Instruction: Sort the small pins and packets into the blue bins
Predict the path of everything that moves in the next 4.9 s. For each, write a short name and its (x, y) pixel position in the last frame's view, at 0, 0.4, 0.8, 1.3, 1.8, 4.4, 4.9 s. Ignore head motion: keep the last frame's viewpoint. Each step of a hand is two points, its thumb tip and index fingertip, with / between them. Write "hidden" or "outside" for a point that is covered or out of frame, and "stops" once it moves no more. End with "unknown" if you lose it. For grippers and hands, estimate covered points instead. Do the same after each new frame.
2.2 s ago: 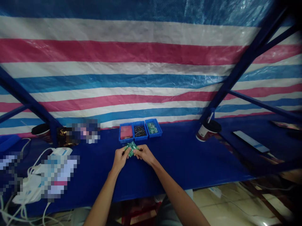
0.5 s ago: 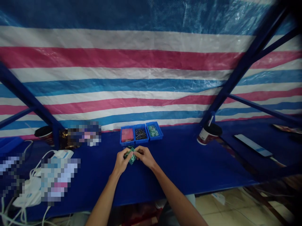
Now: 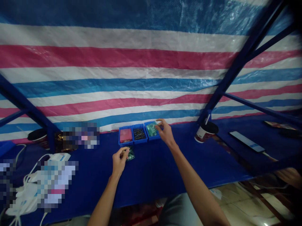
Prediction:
left hand: (128, 150)/(129, 150) (127, 149)/(128, 149) (127, 149)/(129, 149) (122, 148)/(125, 148) (119, 147)/(122, 148) (131, 152)/(131, 153) (132, 153)/(133, 152)
right hand: (156, 126)/(155, 123) (155, 131)/(154, 129) (153, 131)/(152, 131) (152, 130)/(150, 132) (130, 150)/(134, 150) unknown

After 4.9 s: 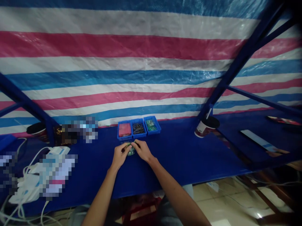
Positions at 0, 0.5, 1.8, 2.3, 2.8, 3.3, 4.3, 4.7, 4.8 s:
left hand: (130, 146)/(131, 145) (129, 146)/(129, 152) stops

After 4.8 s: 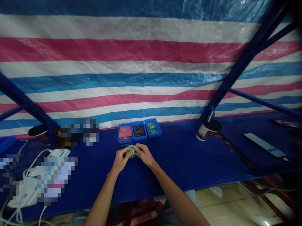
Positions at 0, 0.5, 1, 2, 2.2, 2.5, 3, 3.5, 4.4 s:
small green packet: (132, 149) (131, 150) (131, 148) (131, 148) (131, 148) (149, 126) (151, 127) stops
left hand: (132, 151)/(131, 156) (130, 150)/(128, 155) (130, 149)/(128, 155) (131, 149)/(129, 154) (131, 150)/(130, 154) (127, 147)/(126, 155) (119, 144)/(122, 151) (118, 144)/(121, 150) (118, 143)/(122, 149)
right hand: (134, 147)/(137, 154) (131, 150)/(134, 154) (132, 149)/(134, 150) (133, 148)/(134, 151) (133, 147)/(135, 151) (150, 128)/(149, 124) (153, 129)/(153, 128) (151, 125)/(152, 126) (127, 158)/(131, 153)

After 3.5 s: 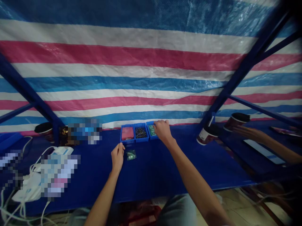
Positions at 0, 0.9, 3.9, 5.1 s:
small green packet: (131, 154) (132, 155) (132, 148) (134, 147)
left hand: (122, 144)/(124, 150) (122, 144)/(125, 149) (130, 147)/(129, 151) (132, 149)/(131, 154)
right hand: (154, 128)/(154, 128) (129, 158)/(133, 154) (125, 162)/(126, 167) (133, 151)/(135, 152)

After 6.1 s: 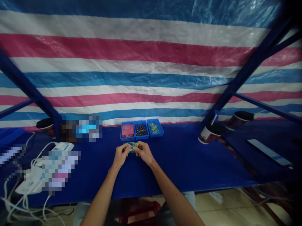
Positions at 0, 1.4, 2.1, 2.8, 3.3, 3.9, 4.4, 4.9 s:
small green packet: (132, 148) (132, 146) (147, 137) (154, 127) stops
left hand: (131, 146)/(129, 153) (131, 145)/(130, 150) (125, 141)/(127, 142) (125, 141)/(127, 142) (126, 141)/(128, 141) (123, 140)/(124, 140) (121, 140)/(118, 138) (125, 139)/(120, 135)
right hand: (133, 147)/(137, 150) (136, 143)/(136, 145) (152, 133)/(150, 135) (173, 147)/(171, 150) (162, 154)/(162, 161) (147, 145)/(145, 148) (128, 130)/(127, 126) (126, 134)/(124, 130)

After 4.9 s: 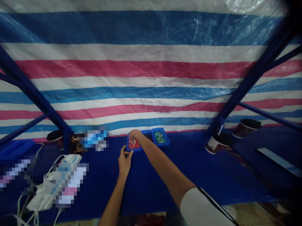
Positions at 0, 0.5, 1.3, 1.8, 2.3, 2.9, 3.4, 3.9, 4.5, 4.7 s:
stack of pink plastic bags: (134, 144) (133, 144) (143, 171) (143, 172) (145, 171) (150, 171) (151, 171) (149, 168) (143, 171) (143, 171)
left hand: (132, 151)/(126, 146) (132, 151)/(127, 147) (143, 162)/(147, 161) (142, 168)/(143, 163) (139, 161)/(145, 163) (145, 166)/(145, 157) (145, 164)/(145, 158) (149, 169)/(143, 158) (141, 167)/(135, 157) (141, 168)/(135, 159)
right hand: (132, 145)/(130, 141) (134, 147)/(133, 142) (146, 176)/(140, 163) (147, 170)/(145, 165) (147, 169)/(145, 161) (153, 167)/(155, 163) (153, 168)/(152, 164) (152, 174)/(154, 163) (148, 172)/(151, 162) (147, 173)/(149, 162)

